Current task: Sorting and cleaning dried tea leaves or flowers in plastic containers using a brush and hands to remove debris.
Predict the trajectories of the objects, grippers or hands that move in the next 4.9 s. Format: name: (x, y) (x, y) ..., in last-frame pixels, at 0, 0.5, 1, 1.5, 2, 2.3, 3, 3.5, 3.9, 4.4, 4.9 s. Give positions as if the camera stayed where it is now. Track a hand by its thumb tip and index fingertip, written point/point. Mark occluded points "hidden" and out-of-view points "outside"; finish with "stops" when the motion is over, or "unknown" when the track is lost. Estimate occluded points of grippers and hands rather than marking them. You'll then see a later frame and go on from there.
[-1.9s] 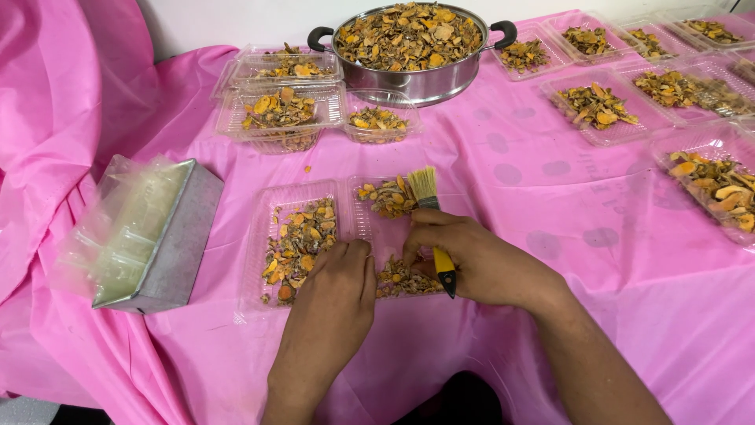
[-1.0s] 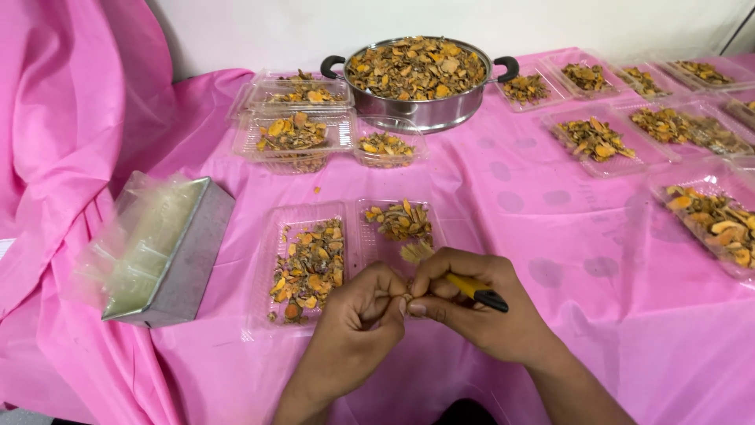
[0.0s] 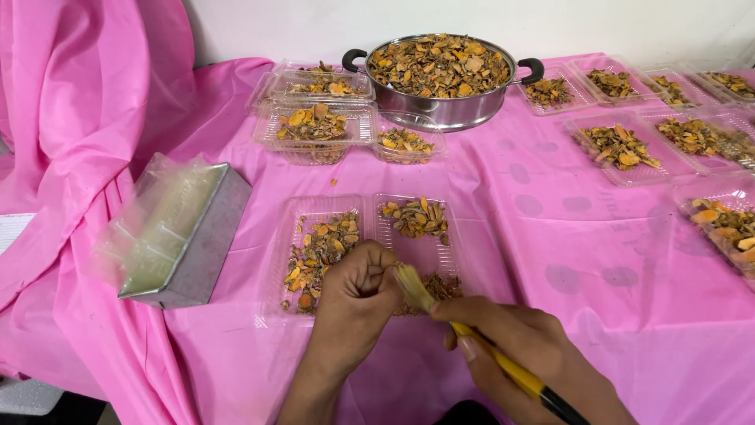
yellow-handled brush: (484, 345) (486, 328) (457, 291) (479, 285) (492, 288) (493, 338) (455, 269) (438, 183) (484, 251) (497, 273) (484, 280)
small dried orange slice: (399, 267) (401, 270) (413, 277) (437, 281) (426, 271) (405, 258) (416, 261) hidden hidden hidden hidden
left hand: (400, 278)/(399, 286) (399, 278)/(397, 286) (412, 284)/(408, 293) (430, 291)/(431, 298) (424, 283)/(422, 292) (408, 271)/(409, 276) (416, 277)/(409, 289) (405, 295)/(399, 296) (436, 329)/(425, 283) (433, 321)/(415, 281) (434, 324)/(414, 314)
right hand: (464, 340)/(436, 313) (484, 331)/(454, 286) (431, 289)/(424, 271) (448, 285)/(441, 280) (468, 279)/(456, 256) (462, 321)/(445, 304) (422, 265)/(414, 252) (413, 184)/(409, 190) (495, 280)/(453, 273) (504, 307)/(458, 297) (477, 304)/(473, 311)

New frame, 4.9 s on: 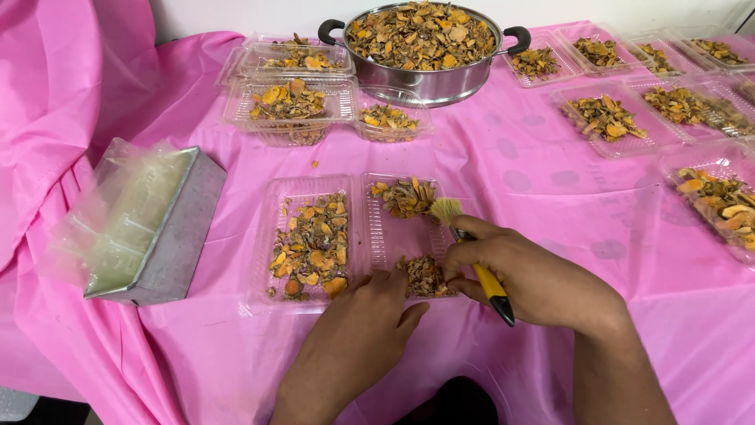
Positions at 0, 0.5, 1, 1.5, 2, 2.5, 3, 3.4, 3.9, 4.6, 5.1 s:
yellow-handled brush: (474, 262) (482, 253) (486, 255) (466, 249) (422, 271) (468, 252) (470, 279) (476, 282) (501, 288) (529, 288) (462, 280)
small dried orange slice: hidden hidden hidden hidden hidden (415, 251) (417, 268) (421, 273) (410, 276) (400, 254) (408, 257)
left hand: (424, 309)/(402, 299) (430, 288)/(425, 295) (426, 277)/(424, 284) (404, 267)/(398, 281) (381, 260)/(385, 268) (410, 267)/(412, 278) (418, 277)/(429, 278) (415, 277)/(415, 291) (402, 286)/(398, 295) (396, 274)/(384, 281) (403, 277)/(392, 284)
right hand: (468, 287)/(463, 295) (445, 274)/(445, 273) (443, 266)/(435, 255) (441, 257)/(428, 255) (396, 292)/(400, 299) (429, 251)/(425, 240) (435, 270)/(429, 261) (440, 275)/(434, 267) (465, 279)/(451, 260) (487, 273)/(482, 247) (426, 272)/(423, 254)

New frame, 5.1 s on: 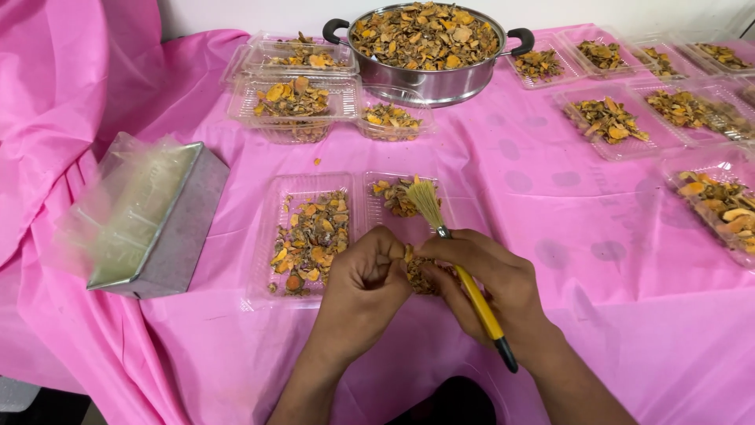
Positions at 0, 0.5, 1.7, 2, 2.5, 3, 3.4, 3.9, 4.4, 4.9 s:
yellow-handled brush: (462, 275) (484, 273) (523, 298) (509, 278) (454, 200) (483, 234) (474, 256) (474, 269) (468, 271) (494, 259)
small dried orange slice: (409, 251) (426, 263) (402, 259) (401, 258) hidden hidden hidden hidden hidden hidden
left hand: (404, 272)/(393, 278) (420, 268)/(426, 274) (398, 278)/(390, 281) (397, 272)/(387, 277) (376, 251)/(374, 250) (390, 265)/(384, 278) (360, 282)/(381, 287) (360, 283)/(382, 286) (360, 282)/(382, 285) (421, 277)/(420, 285)
right hand: (427, 267)/(424, 249) (442, 268)/(434, 267) (471, 289)/(468, 261) (467, 257)/(449, 259) (412, 194)/(414, 195) (505, 257)/(439, 240) (465, 296)/(446, 274) (458, 280)/(460, 295) (440, 280)/(441, 293) (449, 259)/(441, 248)

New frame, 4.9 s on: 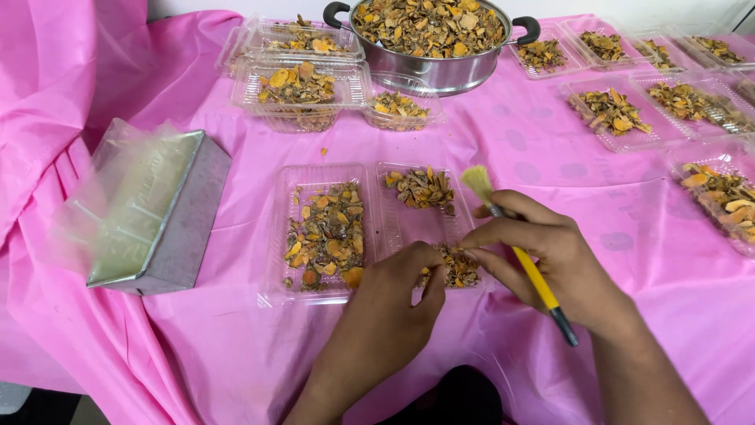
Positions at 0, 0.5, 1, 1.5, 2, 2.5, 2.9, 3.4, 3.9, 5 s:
yellow-handled brush: (520, 254) (502, 290) (547, 308) (527, 338) (530, 329) (465, 271) (507, 269) (496, 275) (502, 277) (471, 254)
small dried orange slice: (460, 248) (444, 251) (449, 255) (437, 253) (426, 249) (415, 244) (438, 256) (436, 261) (434, 262) (415, 241)
left hand: (444, 273)/(443, 281) (446, 258)/(457, 261) (440, 270)/(442, 273) (431, 265)/(431, 271) (424, 257)/(419, 266) (410, 249)/(409, 262) (432, 263)/(441, 262) (431, 278)/(434, 282) (426, 282)/(431, 279) (413, 252)/(414, 258)
right hand: (472, 254)/(464, 244) (452, 261)/(456, 254) (505, 283)/(536, 234) (478, 307)/(476, 289) (472, 300)/(464, 286) (430, 259)/(417, 238) (455, 259)/(447, 257) (441, 271)/(440, 252) (444, 270)/(442, 257) (420, 248)/(421, 232)

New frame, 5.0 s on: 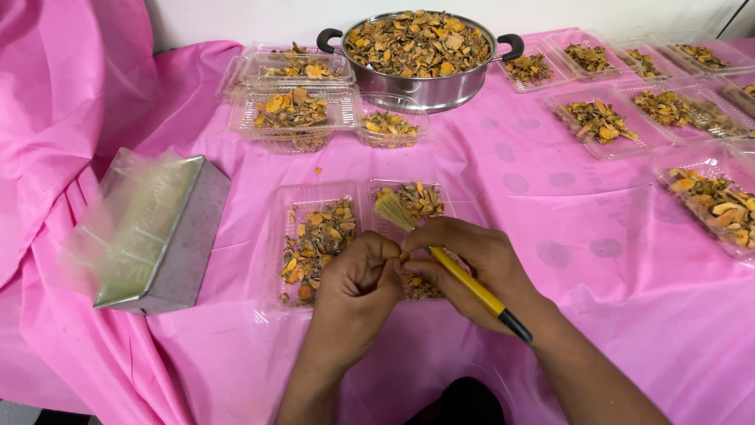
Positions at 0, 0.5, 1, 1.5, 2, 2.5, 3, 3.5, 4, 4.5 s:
yellow-handled brush: (454, 268) (456, 188) (483, 269) (453, 258) (466, 259) (465, 262) (470, 264) (462, 267) (555, 272) (482, 337)
left hand: (402, 267)/(402, 273) (437, 313)/(422, 264) (425, 309)/(405, 300) (425, 311)/(405, 301) (425, 297)/(415, 292) (423, 275)/(421, 286) (418, 286)/(413, 296) (426, 281)/(426, 286) (413, 268)/(409, 276) (407, 268)/(406, 276)
right hand: (406, 263)/(406, 248) (427, 185)/(412, 186) (475, 303)/(477, 290) (434, 267)/(413, 266) (446, 271)/(429, 262) (452, 272)/(434, 259) (445, 265)/(434, 262) (438, 287)/(431, 265) (521, 275)/(498, 230) (446, 305)/(438, 293)

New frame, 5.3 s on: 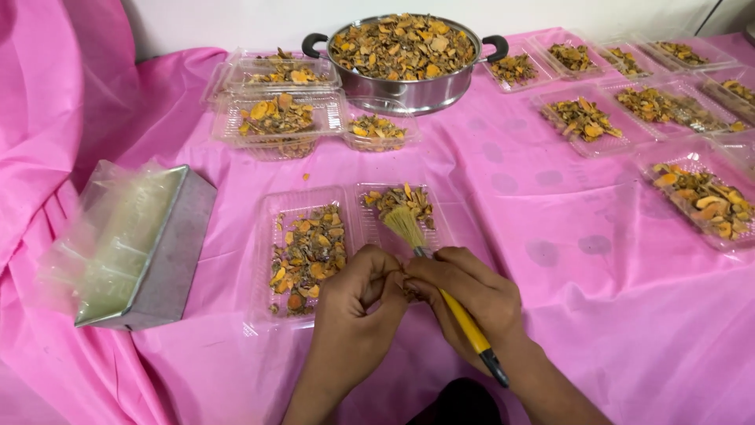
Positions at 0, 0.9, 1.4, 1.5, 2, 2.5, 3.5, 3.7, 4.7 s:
yellow-handled brush: (448, 296) (495, 293) (510, 329) (505, 289) (446, 259) (469, 209) (482, 259) (478, 267) (487, 270)
left hand: (401, 279)/(398, 294) (406, 311)/(406, 305) (399, 305)/(395, 303) (398, 308)/(400, 298) (389, 283)/(390, 279) (417, 314)/(408, 284) (415, 312)/(402, 304) (416, 312)/(403, 302) (424, 311)/(410, 308)
right hand: (417, 281)/(414, 264) (448, 279)/(443, 254) (459, 310)/(444, 297) (465, 269)/(442, 265) (400, 261)/(402, 260) (433, 203)/(423, 183) (463, 265)/(439, 272) (447, 279)/(440, 289) (455, 286)/(449, 285)

